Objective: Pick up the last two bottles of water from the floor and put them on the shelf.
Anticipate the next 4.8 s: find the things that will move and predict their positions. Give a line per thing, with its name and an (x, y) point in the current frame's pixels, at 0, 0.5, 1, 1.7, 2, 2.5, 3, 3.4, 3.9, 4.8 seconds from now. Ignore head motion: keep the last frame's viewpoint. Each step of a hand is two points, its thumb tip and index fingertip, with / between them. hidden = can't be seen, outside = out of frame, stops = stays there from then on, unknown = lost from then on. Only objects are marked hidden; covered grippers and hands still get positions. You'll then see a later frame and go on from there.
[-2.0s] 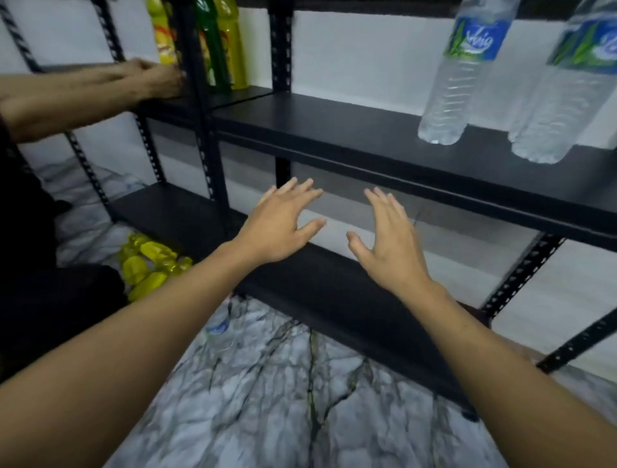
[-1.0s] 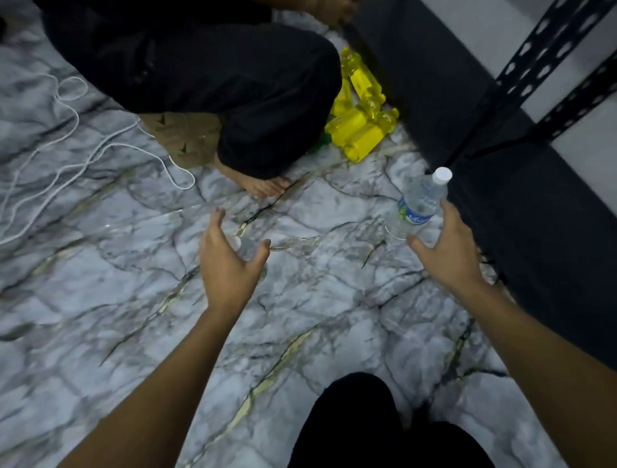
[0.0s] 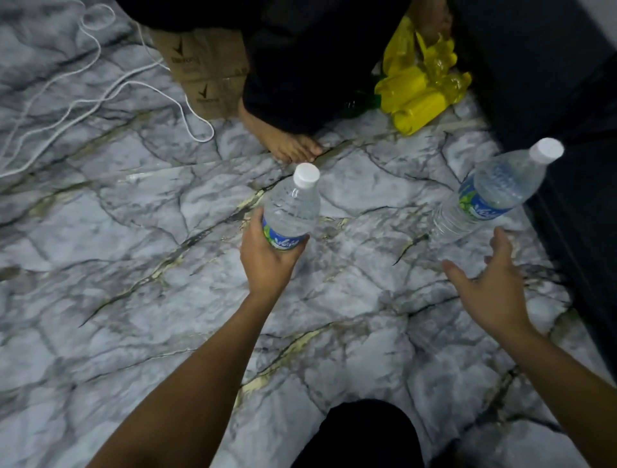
clear water bottle with blue label: (286, 224) (342, 195) (364, 191) outside hidden hidden hidden hidden hidden hidden
clear water bottle with blue label: (487, 195) (492, 193) (490, 194) outside hidden hidden hidden hidden hidden hidden
left hand: (310, 233)/(269, 204) (363, 208)/(335, 189) (382, 207)/(352, 177) outside unknown
right hand: (443, 261)/(497, 227) (458, 210)/(540, 186) (462, 189)/(520, 180) outside unknown

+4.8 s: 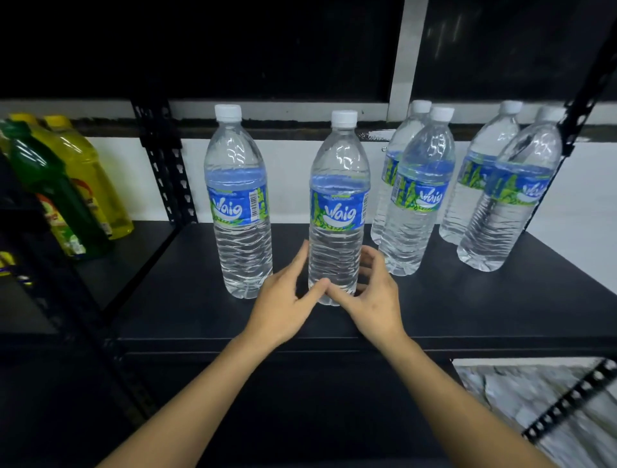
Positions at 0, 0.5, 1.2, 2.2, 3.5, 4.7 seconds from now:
clear water bottle with blue label: (239, 206) (239, 206) (239, 206) (239, 206) (322, 207) (332, 194)
clear water bottle with blue label: (338, 209) (337, 202) (326, 177) (318, 167) stops
left hand: (327, 279)/(309, 235) (319, 316)/(306, 284) (321, 314)/(307, 281) (301, 301)/(295, 278) (331, 208)/(299, 153) (332, 222)/(306, 163)
right hand: (322, 285)/(355, 249) (324, 277)/(351, 239) (316, 238)/(333, 216) (316, 246)/(334, 226) (302, 272)/(326, 234) (315, 258)/(335, 218)

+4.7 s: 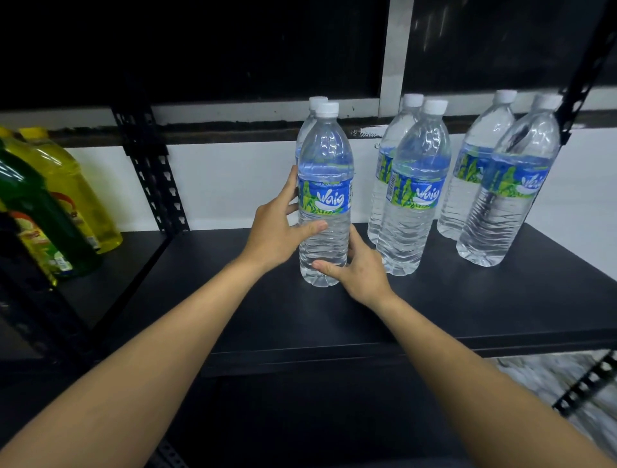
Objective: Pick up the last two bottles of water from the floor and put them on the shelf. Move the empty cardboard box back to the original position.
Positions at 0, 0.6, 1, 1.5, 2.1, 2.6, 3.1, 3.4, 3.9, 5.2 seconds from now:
left hand: (326, 226)/(297, 165) (323, 220)/(296, 167) (322, 238)/(313, 202) (320, 241)/(314, 208) (328, 283)/(315, 249) outside/(346, 449) unknown
right hand: (311, 263)/(330, 221) (311, 258)/(329, 217) (312, 258)/(327, 220) (312, 258)/(326, 221) (341, 293)/(358, 251) outside/(469, 440) unknown

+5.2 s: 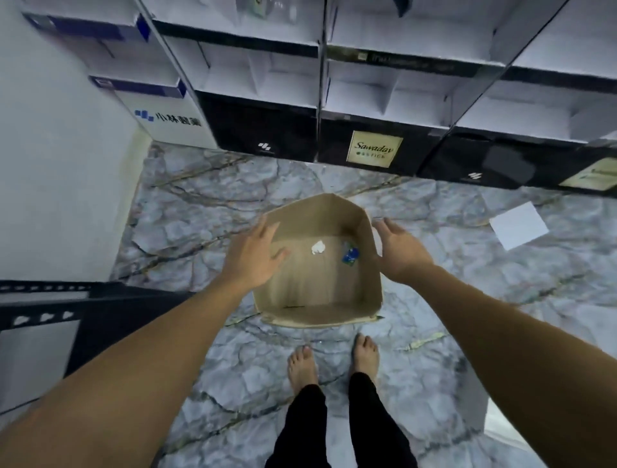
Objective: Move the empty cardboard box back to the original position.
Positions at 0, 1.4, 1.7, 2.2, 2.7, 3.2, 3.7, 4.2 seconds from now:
open brown cardboard box: (318, 261) (302, 190) (219, 94) (17, 1) (31, 59) (104, 144) (161, 184) (156, 189)
left hand: (290, 244)/(274, 219) (184, 227)/(163, 178) outside unknown
right hand: (369, 251)/(374, 227) (410, 130)/(377, 86) outside outside outside (70, 31)/(58, 33) (149, 121)/(140, 119) (159, 128)/(141, 125)

